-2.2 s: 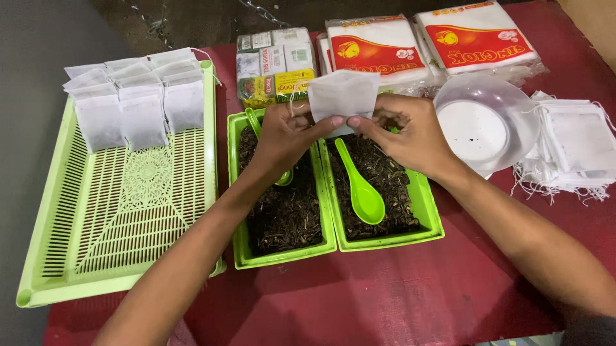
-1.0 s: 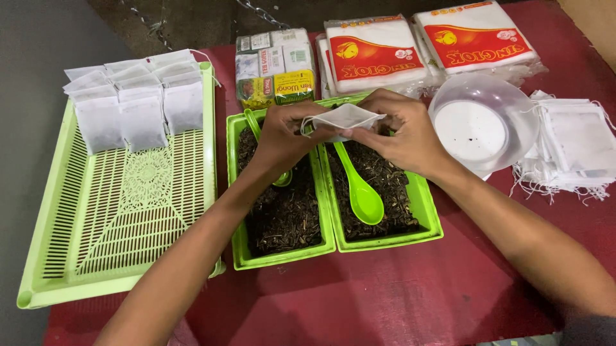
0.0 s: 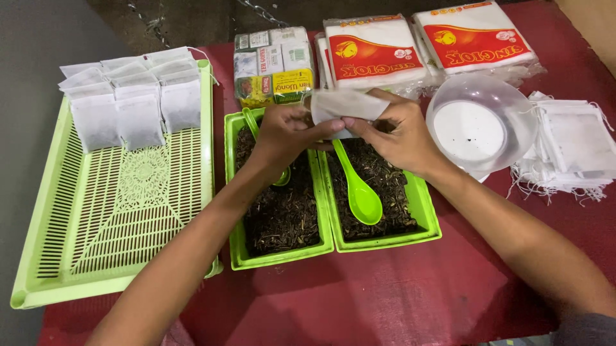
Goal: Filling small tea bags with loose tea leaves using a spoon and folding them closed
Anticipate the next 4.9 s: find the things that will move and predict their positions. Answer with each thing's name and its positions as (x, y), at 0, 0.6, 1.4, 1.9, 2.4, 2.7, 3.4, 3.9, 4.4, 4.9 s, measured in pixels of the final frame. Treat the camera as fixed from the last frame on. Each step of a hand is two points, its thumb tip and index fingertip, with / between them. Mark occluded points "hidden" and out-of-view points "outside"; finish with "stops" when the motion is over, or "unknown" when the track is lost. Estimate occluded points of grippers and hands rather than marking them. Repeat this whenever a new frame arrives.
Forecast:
white drawstring tea bag: (345, 111) (341, 107) (348, 110) (359, 118) (364, 127) (367, 138) (353, 113) (351, 104) (432, 100) (521, 97)
left hand: (344, 126)/(336, 117) (341, 116)/(336, 112) (347, 125)/(340, 116) (340, 137)/(339, 126) (341, 141)/(340, 135) (352, 146)/(355, 129) (343, 130)/(343, 121) (339, 120)/(336, 118) (410, 110)/(398, 105) (491, 101)/(482, 102)
right hand: (343, 119)/(352, 134) (347, 133)/(340, 100) (358, 119)/(352, 113) (346, 138)/(335, 113) (378, 103)/(375, 98) (345, 147)/(340, 127) (351, 141)/(343, 120) (372, 111)/(376, 112) (433, 99)/(452, 106) (530, 100)/(526, 84)

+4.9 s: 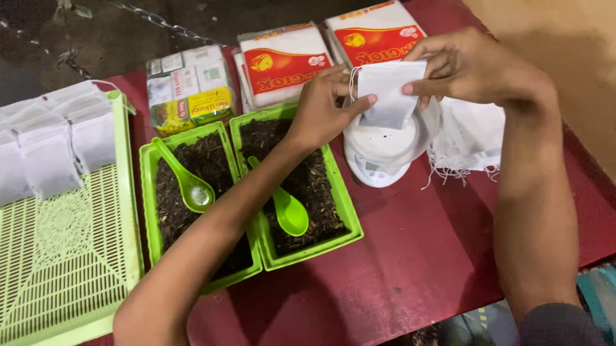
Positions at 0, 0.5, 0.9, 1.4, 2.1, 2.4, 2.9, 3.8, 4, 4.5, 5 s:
white drawstring tea bag: (388, 94) (383, 110) (383, 105) (379, 106) (368, 105) (368, 105) (368, 105) (364, 107) (361, 99) (361, 100) (369, 112)
left hand: (375, 99)/(371, 100) (372, 114)/(358, 116) (363, 115)/(356, 118) (354, 110)/(353, 106) (332, 116)/(346, 94) (331, 122)/(345, 103) (347, 115)/(349, 104) (356, 126)/(355, 123) (359, 112)/(339, 89) (357, 115)/(341, 121) (365, 126)/(347, 127)
right hand: (405, 94)/(401, 80) (403, 108)/(395, 96) (404, 105)/(398, 93) (423, 95)/(407, 75) (427, 91)/(425, 83) (414, 82)/(392, 69) (394, 101)/(392, 79) (374, 106)/(384, 111) (378, 100)/(382, 98) (374, 106)/(376, 80) (368, 124)/(383, 124)

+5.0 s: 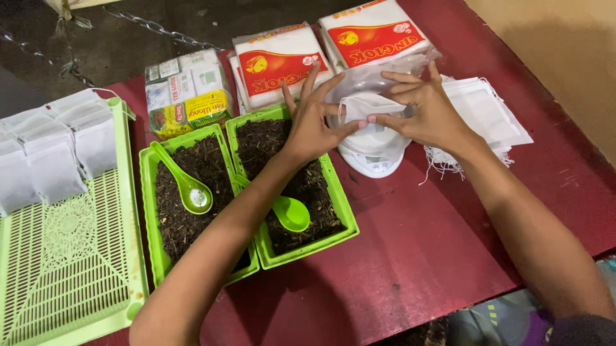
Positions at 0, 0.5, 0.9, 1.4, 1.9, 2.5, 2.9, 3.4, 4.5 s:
white drawstring tea bag: (371, 111) (372, 120) (370, 104) (369, 89) (363, 95) (375, 100) (378, 91) (375, 86) (371, 98)
left hand: (366, 125)/(349, 127) (366, 133)/(348, 137) (355, 113)/(360, 98) (363, 101)/(365, 89) (360, 99)/(357, 103) (373, 107)/(368, 104) (361, 107)/(363, 107) (361, 102)/(363, 96) (348, 109)/(346, 113)
right hand: (370, 123)/(385, 122) (368, 136)/(374, 129) (378, 109)/(372, 105) (375, 95)/(371, 93) (372, 97)/(391, 119) (373, 103)/(376, 101) (363, 108)/(365, 102) (381, 98)/(383, 73) (385, 104)/(390, 83)

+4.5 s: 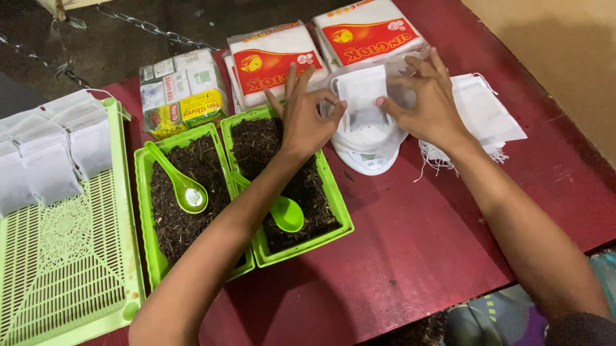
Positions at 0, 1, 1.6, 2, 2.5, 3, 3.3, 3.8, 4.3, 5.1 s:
left hand: (343, 107)/(340, 111) (344, 104)/(349, 80) (331, 120)/(338, 86) (328, 123)/(335, 84) (328, 126)/(335, 81) (336, 108)/(340, 86) (340, 117)/(346, 96) (340, 114)/(345, 97) (345, 114)/(347, 99) (340, 115)/(344, 101)
right hand: (379, 102)/(384, 80) (391, 178)/(389, 72) (381, 165)/(379, 84) (381, 168)/(371, 89) (389, 170)/(371, 93) (407, 105)/(397, 92) (391, 117)/(382, 109) (397, 111)/(390, 100) (404, 107)/(396, 96) (395, 117)/(391, 101)

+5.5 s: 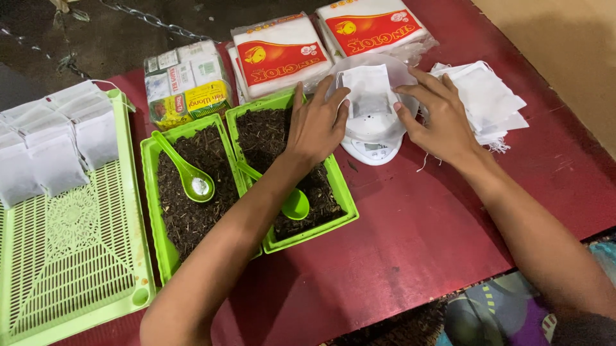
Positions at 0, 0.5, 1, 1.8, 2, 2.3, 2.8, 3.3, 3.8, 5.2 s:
left hand: (346, 105)/(348, 92) (345, 103)/(350, 90) (341, 102)/(345, 88) (332, 95)/(334, 79) (333, 96)/(333, 82) (336, 96)/(335, 88) (335, 97)/(334, 93) (336, 99)/(334, 95) (329, 101)/(332, 90) (331, 94)/(322, 74)
right hand: (399, 105)/(396, 91) (413, 105)/(396, 94) (409, 107)/(392, 93) (419, 105)/(406, 110) (424, 106)/(409, 106) (422, 106)/(408, 109) (421, 107)/(403, 104) (418, 111)/(394, 99) (424, 113)/(398, 111) (407, 124)/(406, 114)

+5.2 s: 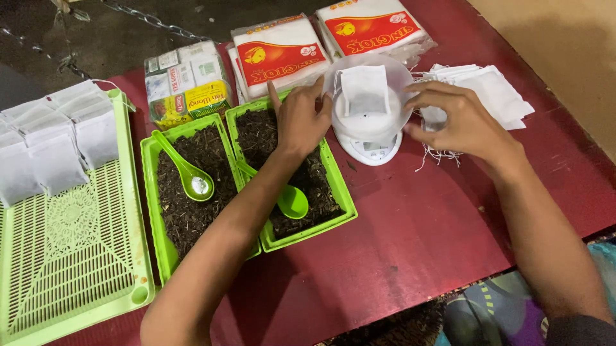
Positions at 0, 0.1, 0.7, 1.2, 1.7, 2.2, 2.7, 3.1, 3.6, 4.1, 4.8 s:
right hand: (406, 125)/(405, 115) (424, 112)/(408, 104) (418, 117)/(412, 117) (411, 122)/(403, 99) (421, 97)/(414, 78) stops

